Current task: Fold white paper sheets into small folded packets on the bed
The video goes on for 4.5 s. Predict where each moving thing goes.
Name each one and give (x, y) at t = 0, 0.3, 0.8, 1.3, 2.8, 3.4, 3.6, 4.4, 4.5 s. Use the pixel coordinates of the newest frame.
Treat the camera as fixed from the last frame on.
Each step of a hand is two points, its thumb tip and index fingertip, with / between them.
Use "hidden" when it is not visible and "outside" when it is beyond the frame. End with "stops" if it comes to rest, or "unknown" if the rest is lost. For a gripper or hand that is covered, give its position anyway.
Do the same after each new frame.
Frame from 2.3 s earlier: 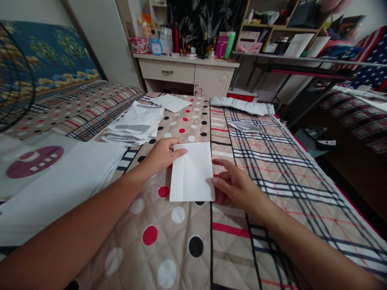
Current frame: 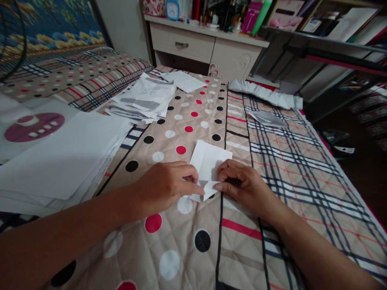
left hand: (191, 185)/(204, 194) (190, 186)/(206, 197) (188, 187)/(204, 197) (184, 185)/(203, 198) (185, 188)/(205, 199) (184, 188)/(206, 198) (184, 188)/(207, 198) stops
right hand: (214, 185)/(221, 188) (213, 181)/(222, 186) (215, 180)/(224, 185) (211, 180)/(222, 184) (215, 182)/(226, 183) (215, 178)/(225, 185) (215, 178)/(225, 184) (220, 179)/(227, 180) (221, 179)/(227, 180)

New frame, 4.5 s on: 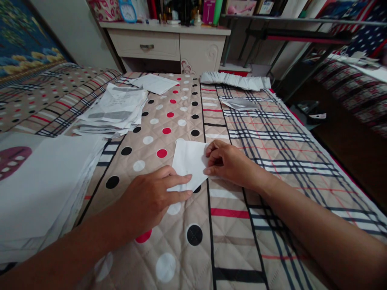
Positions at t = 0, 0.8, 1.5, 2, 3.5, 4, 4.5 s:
folded white paper sheet: (190, 164) (208, 166) (214, 166) (208, 162) (210, 168) (212, 190) (210, 195)
left hand: (170, 192)/(191, 196) (180, 168)/(188, 169) (196, 181)/(205, 174) (197, 185)/(203, 183) (199, 177)/(192, 168) (199, 162)/(201, 166) (196, 169)/(195, 168)
right hand: (206, 171)/(211, 171) (230, 180)/(227, 172) (225, 198)/(217, 195) (217, 168)/(220, 173) (215, 176)/(213, 171) (221, 161)/(217, 139) (215, 164)/(209, 163)

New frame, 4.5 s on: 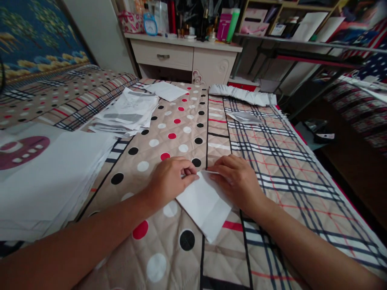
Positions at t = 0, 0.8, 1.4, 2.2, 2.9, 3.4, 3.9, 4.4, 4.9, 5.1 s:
folded white paper sheet: (206, 203) (203, 206) (203, 207) (203, 207) (203, 207) (203, 206) (203, 206) (203, 205) (207, 163) (208, 165)
left hand: (195, 176)/(194, 175) (196, 175)/(196, 174) (194, 172)/(195, 175) (196, 174)/(195, 174) (197, 174)/(195, 174) (196, 174)/(195, 174) (196, 173)/(195, 174) (197, 175)/(196, 174) (189, 150)/(186, 141) (206, 173)/(202, 162)
right hand: (214, 173)/(208, 171) (226, 185)/(207, 178) (216, 182)/(204, 181) (221, 181)/(207, 184) (221, 182)/(212, 185) (225, 180)/(217, 180) (224, 184)/(216, 185) (215, 183)/(215, 177) (214, 170)/(223, 175) (212, 172)/(222, 176)

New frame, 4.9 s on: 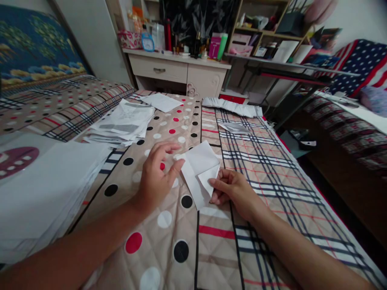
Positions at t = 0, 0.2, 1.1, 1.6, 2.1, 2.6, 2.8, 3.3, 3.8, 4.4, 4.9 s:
folded white paper sheet: (200, 172) (202, 173) (204, 175) (204, 174) (204, 175) (204, 176) (204, 175) (204, 175) (210, 170) (215, 178) (212, 179)
left hand: (183, 160)/(181, 152) (200, 181)/(196, 171) (202, 177)/(198, 180) (202, 177)/(197, 180) (201, 177)/(197, 179) (201, 177)/(197, 179) (201, 176)/(197, 179) (201, 177)/(197, 178) (207, 195)/(209, 191) (199, 184)/(207, 188) (198, 201)/(211, 201)
right hand: (207, 179)/(216, 183) (206, 180)/(215, 184) (218, 177)/(220, 179) (219, 178)/(214, 177) (206, 187)/(214, 182) (206, 191)/(216, 181) (207, 195)/(213, 186) (215, 167)/(219, 159) (226, 180)/(224, 171) (227, 198)/(220, 197) (222, 186)/(225, 189)

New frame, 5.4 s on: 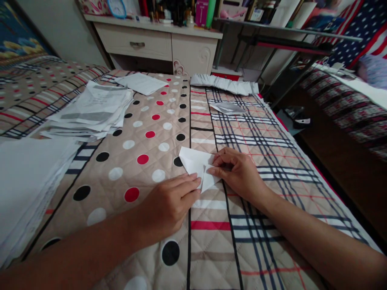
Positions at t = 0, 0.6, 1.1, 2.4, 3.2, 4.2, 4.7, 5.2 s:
folded white paper sheet: (201, 167) (201, 166) (200, 165) (205, 166) (207, 166) (209, 166) (202, 164) (203, 164)
left hand: (193, 196)/(204, 193) (194, 197)/(205, 194) (192, 197)/(208, 190) (194, 198)/(210, 191) (194, 197)/(214, 190) (198, 195)/(216, 190) (200, 188)/(211, 186) (199, 180)/(203, 176)
right hand: (209, 169)/(214, 171) (210, 166)/(212, 169) (209, 166)/(210, 169) (224, 167)/(228, 176) (225, 173)/(233, 177) (237, 156)/(246, 159) (214, 174)/(212, 176) (204, 184)/(210, 180)

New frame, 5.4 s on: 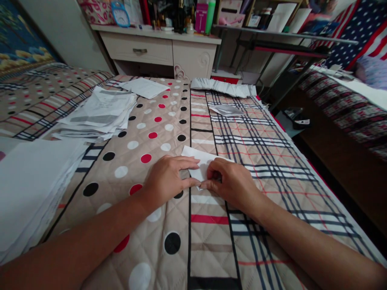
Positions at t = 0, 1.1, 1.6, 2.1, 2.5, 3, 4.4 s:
left hand: (199, 180)/(200, 168) (197, 171)/(199, 170) (194, 167)/(195, 164) (197, 166)/(196, 164) (200, 170)/(203, 172) (196, 177)/(202, 171) (198, 170)/(203, 148)
right hand: (202, 184)/(210, 179) (215, 173)/(213, 171) (210, 166)/(208, 163) (209, 166)/(207, 164) (207, 167)/(208, 169) (198, 185)/(206, 180) (203, 171)/(207, 155)

